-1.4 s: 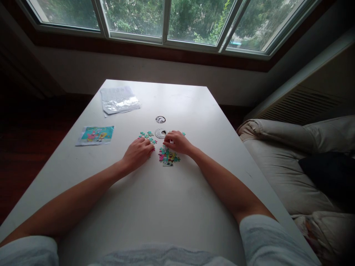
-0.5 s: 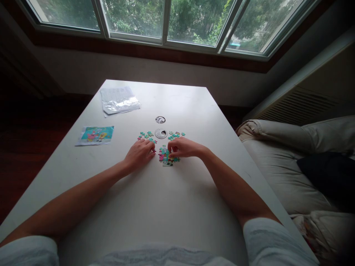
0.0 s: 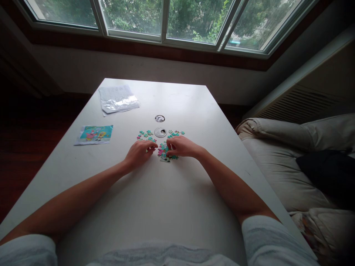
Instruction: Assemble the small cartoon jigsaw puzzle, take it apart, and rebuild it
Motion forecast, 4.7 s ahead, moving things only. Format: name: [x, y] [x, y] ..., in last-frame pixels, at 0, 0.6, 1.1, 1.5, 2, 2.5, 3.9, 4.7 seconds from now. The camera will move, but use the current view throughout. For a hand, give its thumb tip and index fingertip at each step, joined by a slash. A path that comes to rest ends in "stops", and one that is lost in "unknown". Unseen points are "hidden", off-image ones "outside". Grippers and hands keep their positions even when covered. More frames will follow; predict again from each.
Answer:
left hand: [153, 148]/[158, 148] [156, 152]/[161, 151] [154, 153]/[160, 153] [155, 151]/[157, 151] [156, 151]/[158, 152] [156, 151]/[157, 153] [137, 136]/[141, 137] [138, 138]/[141, 136]
right hand: [168, 155]/[171, 150] [169, 154]/[171, 150] [169, 154]/[171, 150] [169, 154]/[171, 150] [169, 154]/[170, 150] [169, 154]/[170, 150] [171, 138]/[173, 140] [181, 129]/[180, 131]

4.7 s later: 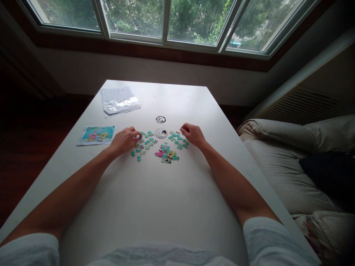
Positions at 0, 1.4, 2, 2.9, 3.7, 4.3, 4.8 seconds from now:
pink and teal jigsaw piece: [140, 137] [139, 138] [139, 138] [156, 147] [158, 149] stops
left hand: [140, 138]/[142, 136] [140, 140]/[140, 139] [139, 140]/[141, 138] [156, 148]/[157, 148] [157, 150]/[157, 151] [157, 153]/[157, 153] [156, 153]/[157, 155]
right hand: [182, 130]/[181, 132] [183, 130]/[183, 131] [181, 131]/[181, 132] [163, 151]/[162, 144] [163, 151]/[162, 144] [163, 149]/[163, 145] [180, 132]/[179, 131]

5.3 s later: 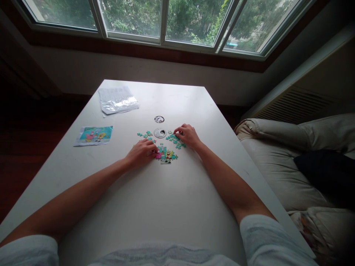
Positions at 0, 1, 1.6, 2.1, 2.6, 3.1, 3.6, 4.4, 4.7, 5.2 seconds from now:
small multicolored jigsaw piece: [175, 133] [178, 133] [177, 133] [167, 134] [164, 137] [160, 143] [159, 147] stops
left hand: [157, 154]/[157, 154] [156, 153]/[157, 153] [157, 153]/[158, 152] [156, 151]/[158, 150] [156, 150]/[156, 151] [157, 148]/[156, 149] [151, 145]/[152, 147] stops
right hand: [176, 134]/[175, 134] [177, 134]/[179, 133] [177, 134]/[178, 133] [170, 137]/[167, 134] [164, 141]/[165, 136] [160, 145]/[164, 142] [159, 148]/[164, 146] [161, 151]/[159, 151] [156, 156]/[156, 154] [160, 150]/[159, 151]

